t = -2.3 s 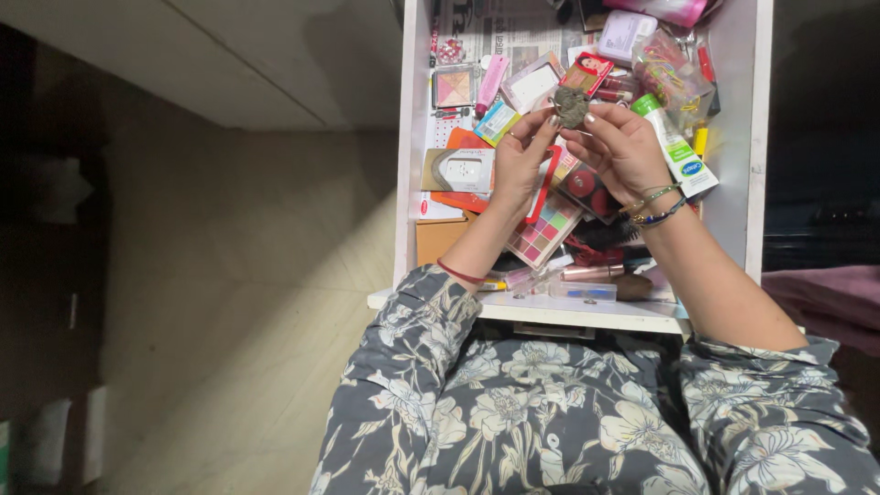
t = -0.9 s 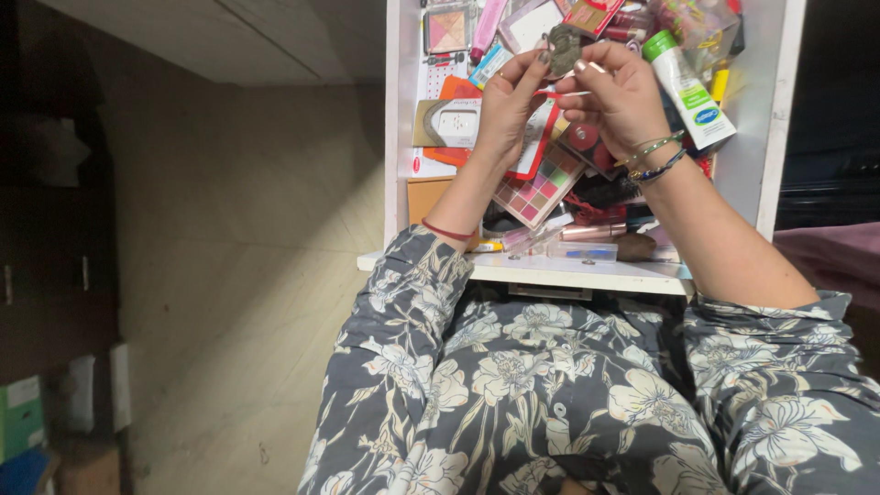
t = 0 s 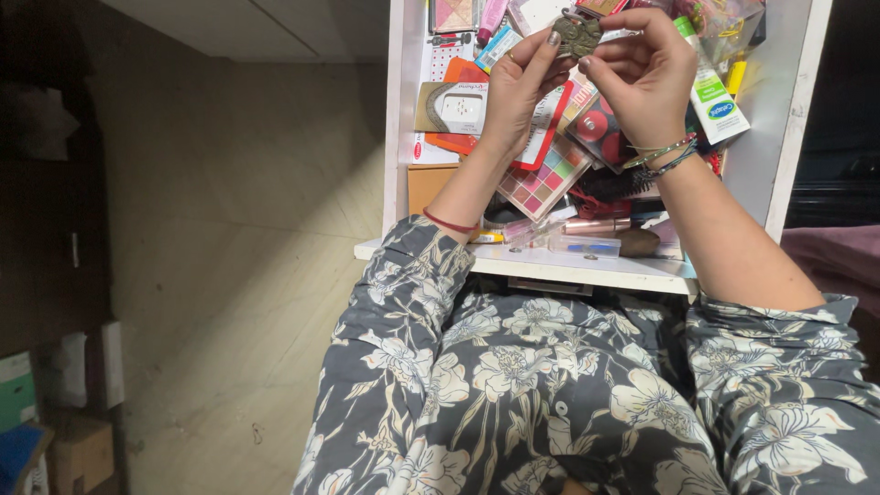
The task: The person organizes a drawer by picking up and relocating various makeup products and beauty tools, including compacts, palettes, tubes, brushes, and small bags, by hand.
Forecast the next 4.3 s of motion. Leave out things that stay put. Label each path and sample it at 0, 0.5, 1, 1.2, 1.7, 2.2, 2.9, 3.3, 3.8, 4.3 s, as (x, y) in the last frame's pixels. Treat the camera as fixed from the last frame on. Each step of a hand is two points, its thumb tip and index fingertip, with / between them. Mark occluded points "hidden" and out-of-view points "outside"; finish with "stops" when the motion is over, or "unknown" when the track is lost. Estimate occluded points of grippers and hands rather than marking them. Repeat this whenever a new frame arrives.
small grey-green ornament: (577, 34) (570, 45) (578, 37) (581, 41) (581, 35) (578, 29) (571, 25) (569, 27) (560, 43) (560, 46)
right hand: (586, 60)/(609, 29) (586, 61)/(587, 55) (596, 52)/(594, 49) (604, 47)/(602, 32) (599, 46)/(598, 34) (600, 42)/(596, 33) (594, 46)/(610, 32) (590, 49)/(615, 45) (573, 74)/(592, 72) (564, 86)/(581, 84)

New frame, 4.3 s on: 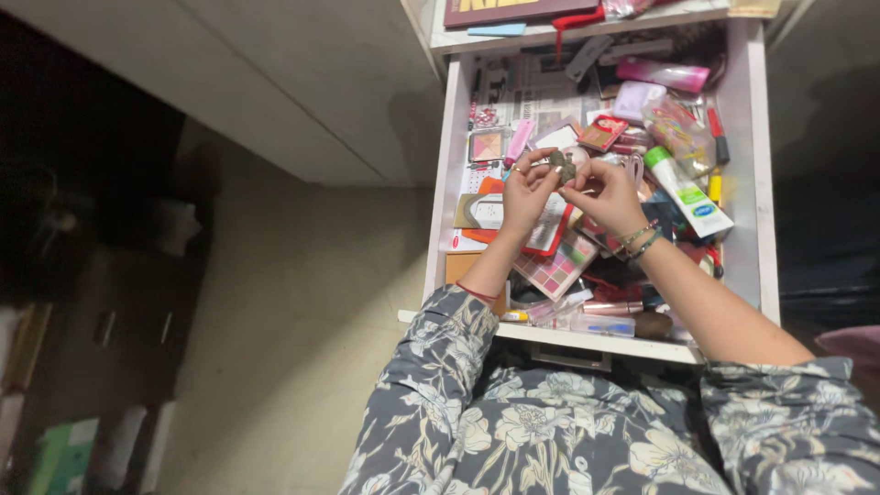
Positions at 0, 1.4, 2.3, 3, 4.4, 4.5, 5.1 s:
small grey-green ornament: (562, 166) (455, 52) stops
left hand: (553, 172)/(548, 151) (490, 95)/(496, 81) (600, 15)/(602, 19) (494, 246)/(492, 229) (603, 306)/(605, 290) (608, 297)/(605, 289) (609, 301)/(600, 294)
right hand: (565, 192)/(579, 189) (553, 207)/(567, 203) (565, 198)/(575, 194) (699, 202)/(707, 188) (678, 325)/(683, 324) (679, 324)/(684, 323) (607, 318)/(614, 291)

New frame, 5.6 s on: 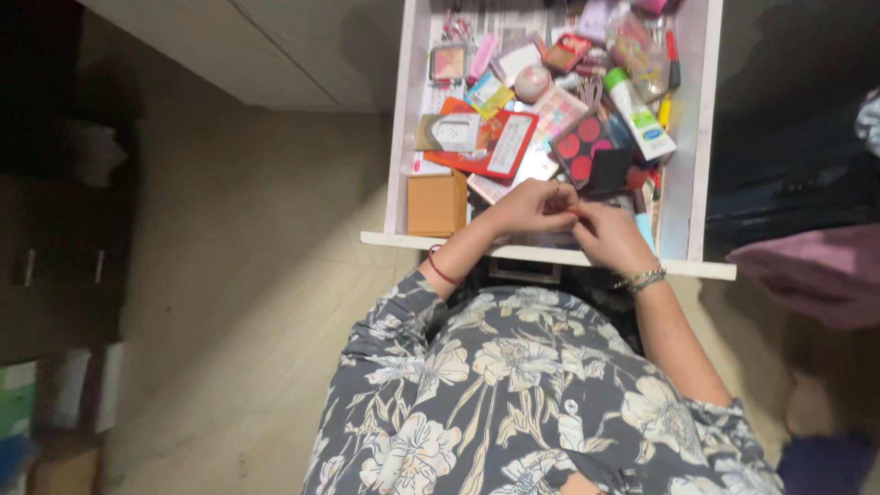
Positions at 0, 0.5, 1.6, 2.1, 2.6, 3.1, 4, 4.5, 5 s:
black hair tie: hidden hidden hidden hidden hidden hidden (539, 137) (525, 146) (524, 147)
tan and white bindi card: (450, 132) (450, 132) (466, 155) (469, 143) (465, 123) stops
left hand: (572, 218)/(571, 210) (480, 125)/(481, 115) (462, 138)/(438, 113) (473, 142)/(449, 112) (531, 184)/(545, 144) (526, 162)/(529, 150) (524, 140)/(527, 122) (519, 138)/(512, 135) (528, 159)/(529, 149)
right hand: (573, 224)/(569, 212) (590, 208)/(588, 210) (575, 223)/(576, 197) (573, 217)/(577, 195) (556, 186)/(554, 162) (541, 25)/(537, 0) (554, 141)/(556, 127) (540, 147)/(537, 142) (530, 151)/(510, 133)

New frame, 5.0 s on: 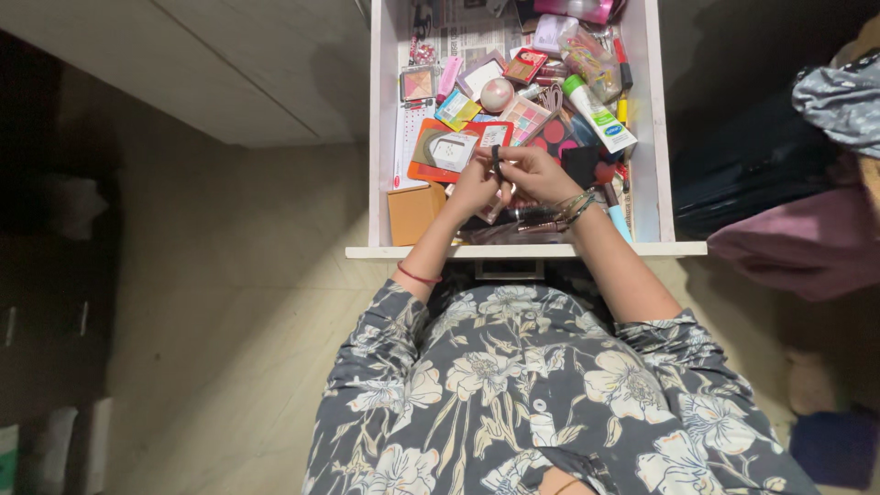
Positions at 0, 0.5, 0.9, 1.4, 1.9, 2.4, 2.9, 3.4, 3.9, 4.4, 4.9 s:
black hair tie: (496, 162) (573, 124) (573, 119) (566, 114) (556, 106) (538, 114) (530, 134) (521, 152) (509, 157) (521, 127) (518, 123)
blue plastic holder with coloured hair ties: (580, 129) (564, 129) (565, 122) (544, 102) (494, 119) (506, 132) (509, 149) (511, 158) (503, 159) (513, 126) (497, 124)
left hand: (502, 173)/(502, 163) (523, 169)/(524, 158) (521, 174)/(525, 158) (526, 153)/(522, 122) (497, 133)/(497, 119) (504, 138)/(506, 131) (510, 154)/(507, 140) (500, 147)/(498, 132) (475, 123)/(486, 118) (492, 118)/(498, 109) (518, 146)/(477, 92)
right hand: (501, 166)/(481, 150) (579, 135)/(581, 126) (584, 133)/(585, 123) (559, 101)/(559, 102) (540, 120)/(543, 89) (526, 136)/(525, 97) (528, 151)/(524, 126) (524, 171)/(521, 140) (523, 170)/(513, 157) (543, 97)/(529, 123) (538, 118)/(513, 118)

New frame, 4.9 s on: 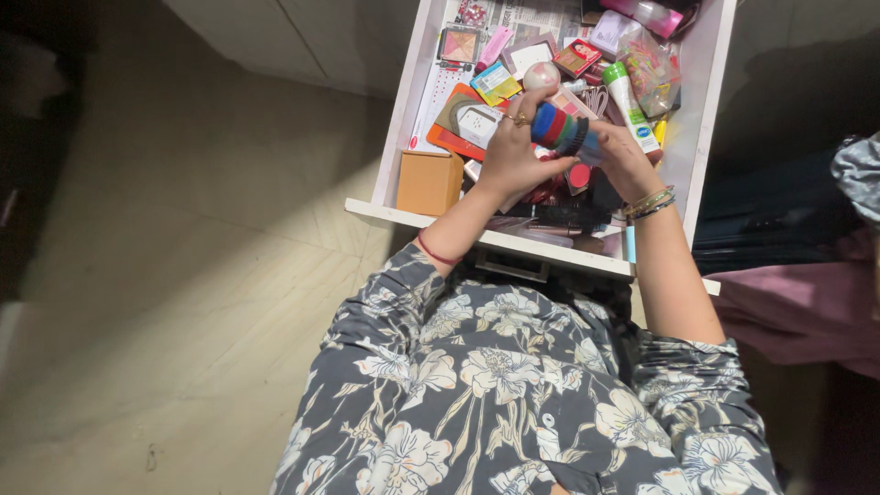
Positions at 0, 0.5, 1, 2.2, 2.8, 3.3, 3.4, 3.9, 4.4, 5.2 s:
black hair tie: (577, 136) hidden hidden (592, 141) (603, 135) hidden hidden hidden hidden hidden
blue plastic holder with coloured hair ties: (564, 132) (550, 153) (559, 124) (635, 138) (638, 134) (613, 147) (595, 138) (587, 126) (552, 140) (549, 181)
left hand: (572, 160)/(549, 92) (552, 162)/(566, 127) (560, 155)/(554, 91) (569, 175)/(568, 104) (555, 157)/(557, 109) (569, 175)/(572, 113) (563, 162)/(556, 111) (554, 155)/(539, 103) (554, 167)/(538, 103) (570, 179)/(560, 178)
right hand: (600, 137)/(569, 128) (549, 173)/(549, 147) (553, 142)/(572, 114) (577, 142)/(588, 115) (593, 141)/(604, 113) (624, 132)/(653, 83) (671, 128)/(687, 107) (606, 218)/(620, 186) (589, 181)/(601, 169) (577, 151)/(569, 150)

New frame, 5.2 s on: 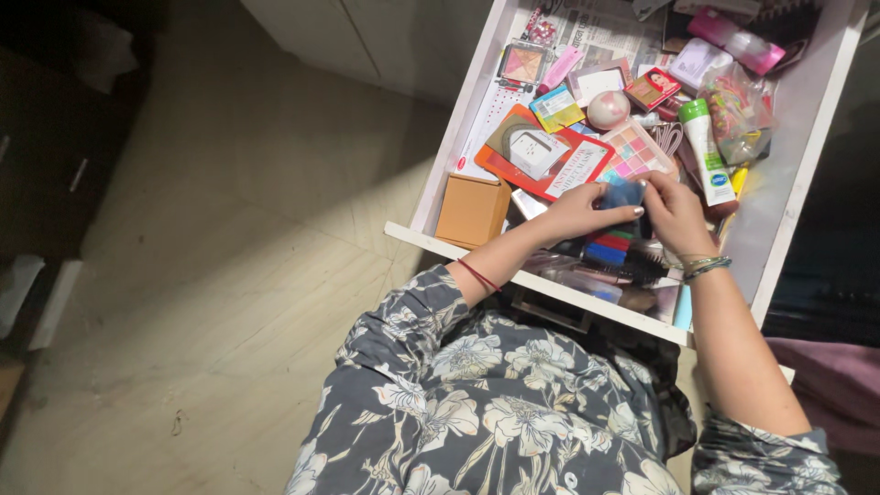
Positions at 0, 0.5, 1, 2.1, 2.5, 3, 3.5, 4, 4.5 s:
blue plastic holder with coloured hair ties: (615, 223) (640, 226) (660, 264) (711, 137) (699, 140) (727, 149) stops
clear box of colourful hair bands: (737, 113) (737, 113) (737, 113) (751, 105) (733, 77) (575, 117) (578, 125) (587, 126) (592, 149)
pink and red blush palette: hidden hidden hidden (678, 225) (678, 225) (678, 225) (678, 234) (757, 145) (660, 233)
left hand: (635, 215)/(622, 210) (627, 193)/(612, 181) (628, 207)/(618, 161) (627, 167)/(624, 118) (620, 163)/(619, 129) (554, 112)/(565, 104) (552, 106)/(570, 105) (564, 102)/(571, 97) (585, 120)/(590, 113)
right hand: (645, 185)/(637, 182) (643, 186)/(647, 166) (628, 208)/(642, 172) (735, 137)/(767, 102) (752, 116)/(775, 86) (694, 167)/(700, 155) (670, 225)/(678, 204) (796, 131)/(799, 126) (654, 200)/(660, 186)

